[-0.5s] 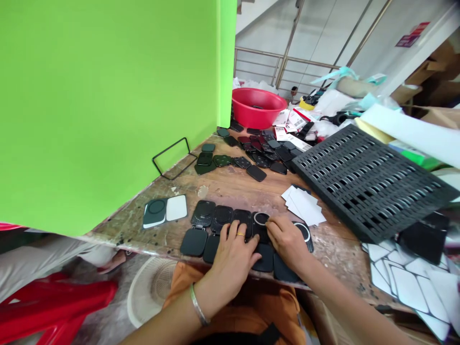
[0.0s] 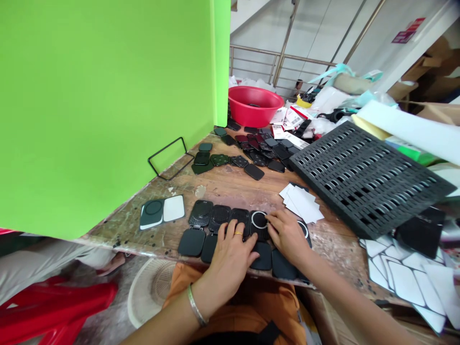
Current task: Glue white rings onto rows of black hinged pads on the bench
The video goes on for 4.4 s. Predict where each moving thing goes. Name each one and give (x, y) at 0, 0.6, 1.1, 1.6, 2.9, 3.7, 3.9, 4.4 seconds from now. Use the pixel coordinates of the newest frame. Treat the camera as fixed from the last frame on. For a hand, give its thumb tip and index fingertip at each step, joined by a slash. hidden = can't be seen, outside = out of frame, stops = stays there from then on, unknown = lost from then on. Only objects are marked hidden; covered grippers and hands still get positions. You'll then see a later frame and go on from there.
white ring: hidden hidden hidden (351, 178) (243, 218) (246, 218) (245, 217) (245, 214)
left hand: (256, 251)/(257, 235) (254, 251)/(257, 235) (248, 243)/(255, 232) (240, 244)/(244, 228) (237, 253)/(239, 237) (248, 225)/(246, 224) (248, 221)/(247, 223) (244, 216)/(242, 219)
right hand: (268, 225)/(263, 219) (257, 224)/(259, 218) (371, 181)/(363, 182) (358, 182)/(355, 181) (245, 223)/(245, 213) (255, 225)/(252, 218) (256, 225)/(252, 220) (256, 223)/(252, 222)

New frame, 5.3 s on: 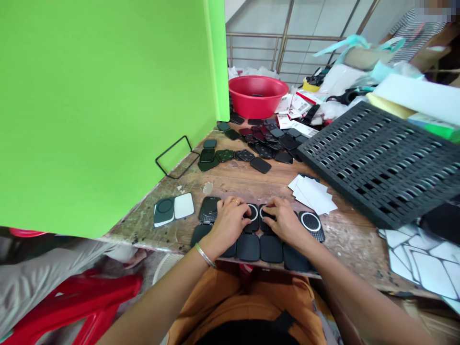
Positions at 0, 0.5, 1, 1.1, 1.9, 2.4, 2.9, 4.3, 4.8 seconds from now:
white ring: hidden hidden hidden hidden hidden (390, 182) (230, 207) stops
left hand: (250, 221)/(250, 216) (245, 226)/(245, 215) (246, 233)/(245, 218) (245, 232)/(246, 218) (236, 226)/(240, 220) (225, 233)/(229, 224) (225, 242)/(228, 227) (219, 230)/(224, 220) (205, 234)/(212, 222)
right hand: (265, 217)/(260, 214) (266, 217)/(258, 204) (265, 218)/(257, 211) (264, 217)/(256, 211) (411, 195)/(409, 198) (394, 186)/(395, 189) (241, 211)/(236, 215) (406, 193)/(406, 195) (401, 181)/(400, 182)

